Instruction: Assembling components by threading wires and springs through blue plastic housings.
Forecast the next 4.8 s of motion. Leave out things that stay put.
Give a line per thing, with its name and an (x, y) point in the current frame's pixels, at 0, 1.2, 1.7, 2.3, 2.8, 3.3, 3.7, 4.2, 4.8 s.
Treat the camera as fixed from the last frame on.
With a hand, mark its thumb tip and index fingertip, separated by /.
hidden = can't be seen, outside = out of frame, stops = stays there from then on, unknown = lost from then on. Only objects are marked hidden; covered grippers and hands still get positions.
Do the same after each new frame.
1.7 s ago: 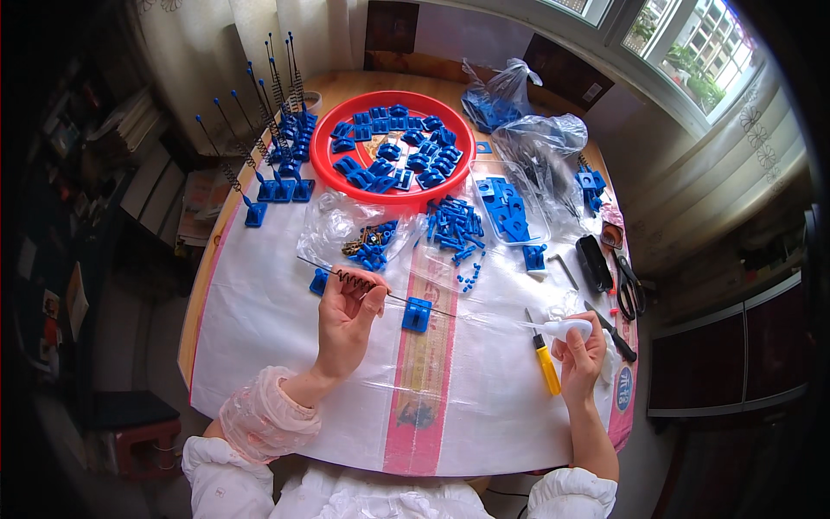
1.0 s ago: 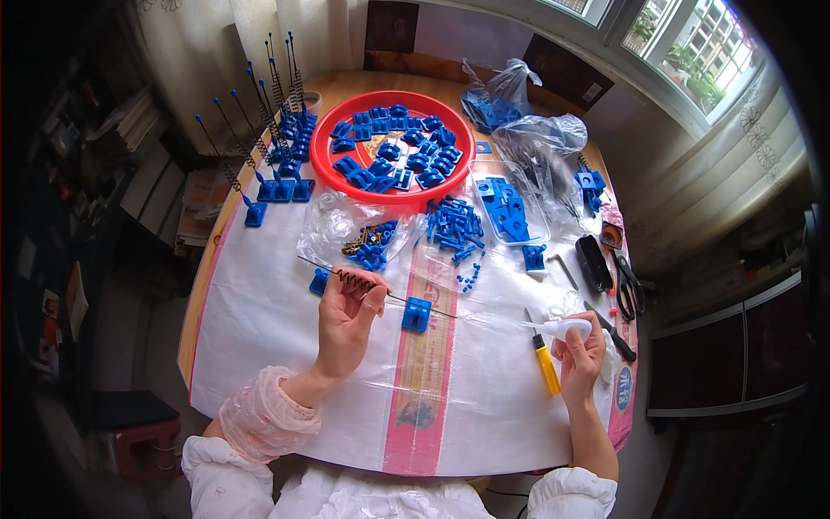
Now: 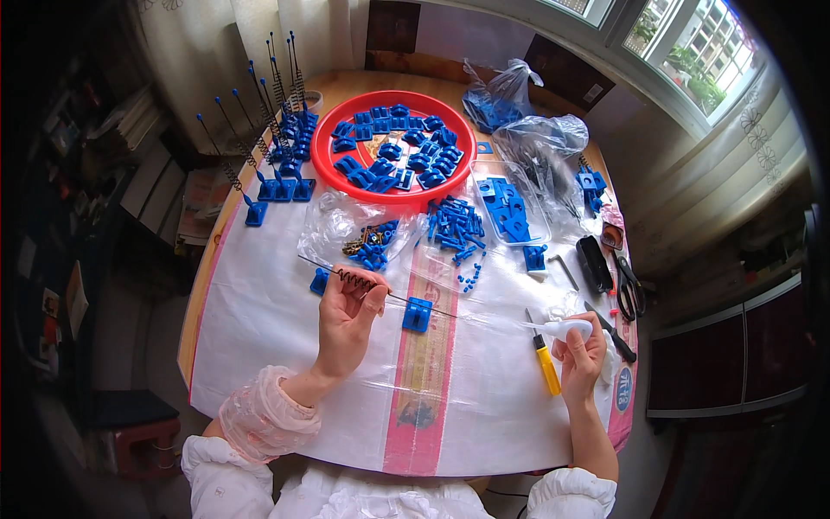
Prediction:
black coiled wire antenna: (359, 282) (358, 280) (359, 280) (359, 280) (358, 280) (358, 280) (358, 280) (359, 278) (399, 289)
white glue bottle: (571, 330) (571, 329) (571, 329) (571, 331) (571, 330) (570, 330) (571, 330) (585, 320) (592, 310)
right hand: (571, 328)/(571, 326) (572, 328)/(572, 326) (572, 328)/(572, 326) (572, 328)/(572, 326) (573, 326)/(573, 325) (574, 325)/(573, 325) (572, 328)/(572, 326) (600, 318)/(590, 315) (588, 312)/(592, 294)

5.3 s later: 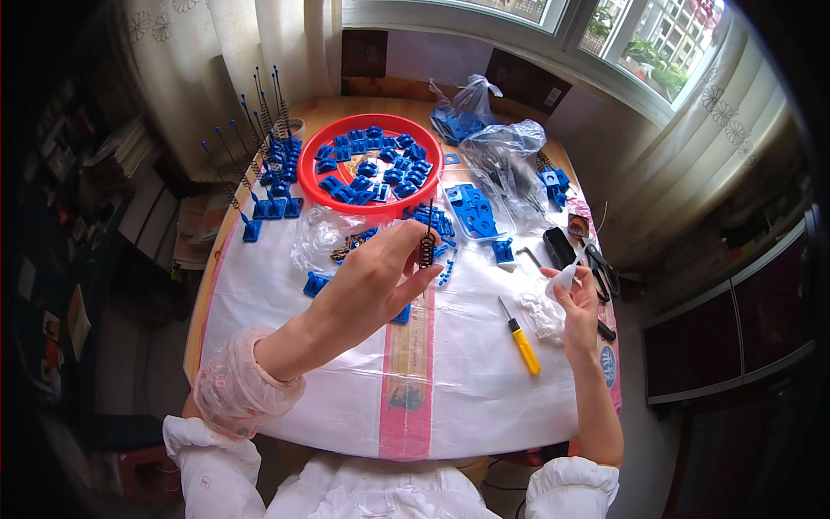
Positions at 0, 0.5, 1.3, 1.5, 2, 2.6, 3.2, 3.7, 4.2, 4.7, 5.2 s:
black coiled wire antenna: (427, 250) (396, 231) (411, 216) (413, 219) (433, 219) (448, 219) (478, 213) (512, 211) (511, 212) (527, 218) (544, 228)
white glue bottle: (562, 282) (550, 259) (536, 258) (535, 261) hidden hidden hidden hidden hidden hidden hidden
tiny blue plastic tip cap: hidden hidden hidden hidden hidden hidden hidden hidden hidden (435, 290) (450, 316)
left hand: (436, 273)/(430, 244) (415, 243)/(406, 224) (425, 234)/(417, 215) (426, 238)/(419, 219) (448, 245)/(439, 219) (459, 245)/(454, 214) (450, 223)/(443, 199) (430, 269)/(432, 262) (432, 271)/(435, 266) (428, 296)/(430, 288) (438, 315)/(450, 317)
right hand: (556, 280)/(565, 271) (539, 263)/(551, 255) (531, 265)/(544, 252) (558, 269)/(578, 254) (456, 257)/(454, 252) (445, 256)/(443, 254) (460, 249)/(463, 251) (485, 246)/(489, 242) (486, 246)/(490, 241) (502, 244)/(506, 243) (507, 261)/(513, 251)

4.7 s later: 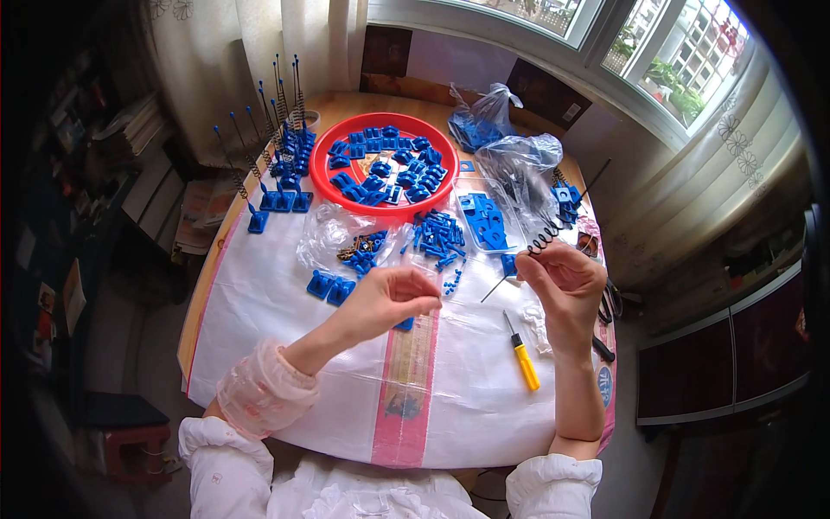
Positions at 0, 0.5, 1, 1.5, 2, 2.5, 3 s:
black coiled wire antenna: (543, 236) (560, 248) (521, 259) (513, 265) (507, 267) (502, 268) (499, 269)
tiny blue plastic tip cap: (441, 300) (454, 328) (445, 330) stops
left hand: (433, 305)/(436, 297) (442, 325)/(454, 328) (435, 326)/(445, 326) stops
right hand: (515, 261)/(520, 260) (520, 278)/(527, 270) (481, 293)/(490, 288) (472, 299)/(482, 293) unknown

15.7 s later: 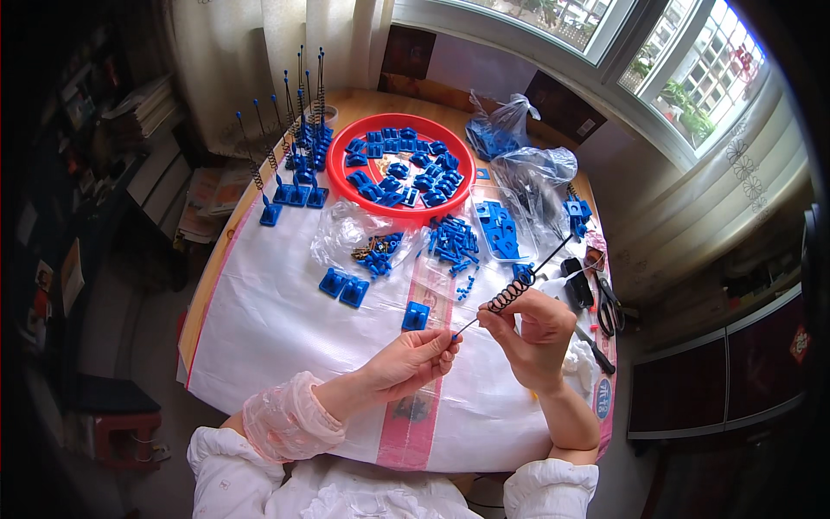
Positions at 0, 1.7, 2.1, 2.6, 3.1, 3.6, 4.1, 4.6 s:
black coiled wire antenna: (511, 292) (511, 301) (508, 303) (499, 302) (494, 279) (496, 276) (484, 269) (497, 278)
left hand: (443, 332)/(458, 339) (442, 329)/(457, 337) (441, 327)/(457, 337) (434, 317)/(456, 326) (423, 310)/(458, 323) (410, 296)/(458, 324) stops
right hand: (475, 318)/(489, 316) (474, 321)/(487, 318) (473, 323)/(484, 319) (473, 320)/(480, 315) (473, 304)/(479, 300) (474, 301)/(482, 297) (470, 298)/(476, 294) (479, 303)/(478, 296)

